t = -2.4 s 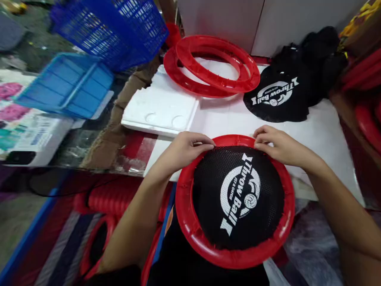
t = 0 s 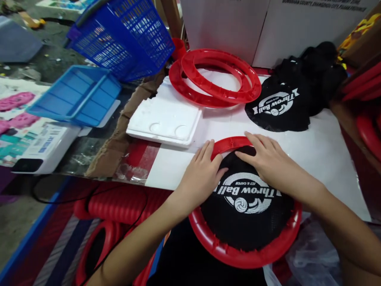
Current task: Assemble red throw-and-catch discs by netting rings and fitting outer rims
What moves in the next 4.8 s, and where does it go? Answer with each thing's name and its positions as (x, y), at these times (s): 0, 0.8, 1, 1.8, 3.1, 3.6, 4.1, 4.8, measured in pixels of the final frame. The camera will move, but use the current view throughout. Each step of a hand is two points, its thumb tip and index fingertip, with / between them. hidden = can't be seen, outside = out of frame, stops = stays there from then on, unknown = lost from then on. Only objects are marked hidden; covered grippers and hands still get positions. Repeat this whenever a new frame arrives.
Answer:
red ring with black Throw Ball net: (244, 202) (243, 205) (242, 205) (241, 204) (236, 210) (235, 211) (234, 211) (232, 184)
left hand: (225, 169)/(221, 164) (212, 156)/(214, 157) (210, 156)/(214, 157) (224, 147)/(225, 149) (214, 153)/(220, 156) (228, 151)/(234, 152) (224, 150)/(228, 146) (232, 162)/(231, 142)
right hand: (254, 159)/(234, 150) (250, 157)/(251, 158) (252, 148)/(254, 151) (249, 148)/(250, 151) (240, 147)/(240, 155) (239, 149)/(237, 154) (231, 149)/(230, 152) (277, 121)/(272, 115)

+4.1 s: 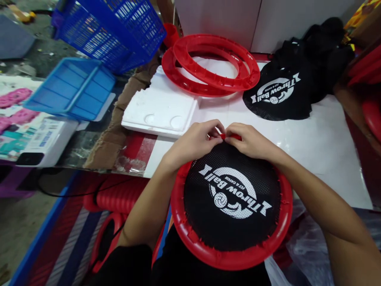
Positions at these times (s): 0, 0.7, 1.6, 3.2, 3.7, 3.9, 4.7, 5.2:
red ring with black Throw Ball net: (232, 200) (230, 174) (226, 168) (234, 168) (250, 182) (252, 183) (249, 224) (248, 221)
smooth red outer rim: hidden hidden hidden (266, 134) (246, 188) (247, 194) hidden (241, 284)
left hand: (220, 140)/(225, 136) (229, 152)/(228, 132) unknown
right hand: (227, 138)/(227, 142) (276, 108)/(271, 102) unknown

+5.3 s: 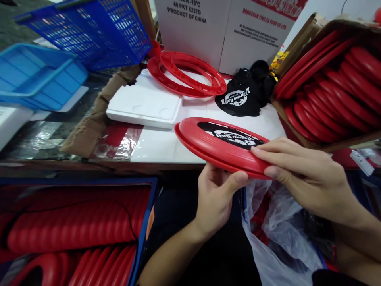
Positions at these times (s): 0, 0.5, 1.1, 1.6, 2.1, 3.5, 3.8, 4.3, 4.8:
red ring with black Throw Ball net: (228, 148) (224, 148) (216, 153) (220, 140) (219, 139) (217, 142) (225, 134) (227, 133) (232, 142)
smooth red outer rim: (228, 143) (224, 146) (216, 153) (220, 140) (219, 141) (218, 142) (228, 132) (230, 128) (233, 136)
left hand: (247, 171)/(236, 160) (221, 166)/(217, 170) (202, 178)/(197, 172) (207, 158)/(204, 162) (195, 165)/(201, 161) (206, 162)/(203, 163) (207, 133)/(211, 133) (216, 154)/(214, 132) (225, 166)/(223, 148)
right hand: (266, 170)/(249, 155) (230, 192)/(222, 174) (245, 177)/(259, 164) (222, 181)/(220, 164) (221, 181)/(219, 166) (227, 180)/(219, 172) (243, 158)/(234, 145) (257, 148)/(250, 126) (260, 164)/(264, 137)

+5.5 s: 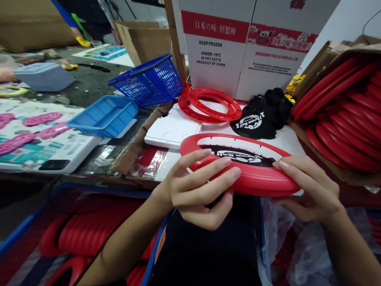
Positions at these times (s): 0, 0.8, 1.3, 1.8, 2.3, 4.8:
left hand: (221, 189)/(226, 202) (225, 185)/(227, 193) (228, 184)/(227, 196) (226, 184)/(226, 198) (223, 184)/(222, 198) unknown
right hand: (272, 195)/(283, 164) (270, 201)/(284, 167) (266, 207)/(283, 170) (268, 200)/(276, 170) (270, 200)/(278, 169) unknown

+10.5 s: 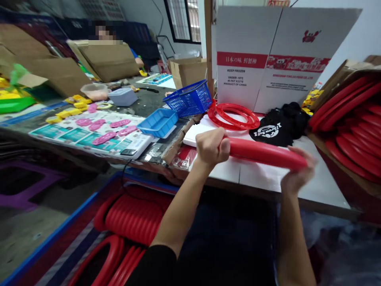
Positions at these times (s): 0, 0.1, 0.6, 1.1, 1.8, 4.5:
red ring with black Throw Ball net: (262, 155) (263, 162) (249, 153) (249, 163) (256, 134) (178, 213)
smooth red outer rim: (262, 153) (263, 159) (249, 151) (249, 160) (256, 130) (177, 210)
left hand: (225, 137)/(225, 142) (232, 147)/(229, 148) (218, 143)/(219, 145) (218, 167)/(221, 149) (244, 135)/(242, 126) unknown

